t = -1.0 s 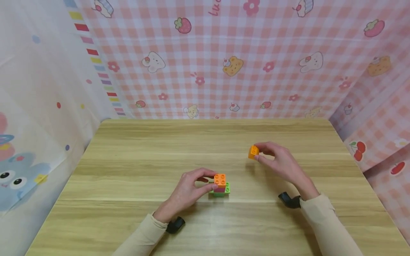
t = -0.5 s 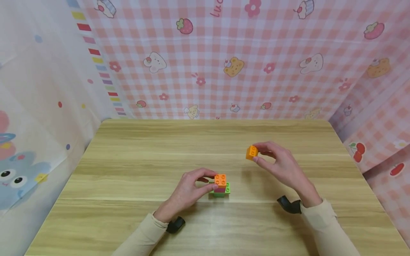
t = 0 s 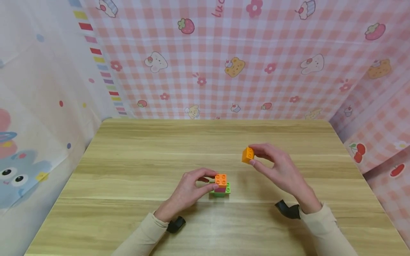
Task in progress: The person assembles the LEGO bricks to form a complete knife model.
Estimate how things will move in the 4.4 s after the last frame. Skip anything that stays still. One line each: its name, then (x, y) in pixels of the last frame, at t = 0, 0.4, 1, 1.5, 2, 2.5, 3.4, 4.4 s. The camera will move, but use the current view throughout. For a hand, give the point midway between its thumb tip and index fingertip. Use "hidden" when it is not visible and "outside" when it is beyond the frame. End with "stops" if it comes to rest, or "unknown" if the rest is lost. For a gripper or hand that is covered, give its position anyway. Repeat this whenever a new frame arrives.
orange sloped LEGO brick: (248, 155) (243, 159) (232, 166) (225, 170) (222, 174) (221, 176) (220, 176) (219, 161)
left hand: (217, 179) (217, 179) (217, 178) (217, 178) (217, 179) (217, 179) (217, 180) (207, 170)
right hand: (246, 154) (241, 159) (231, 165) (224, 170) (220, 173) (219, 176) (219, 177) (220, 165)

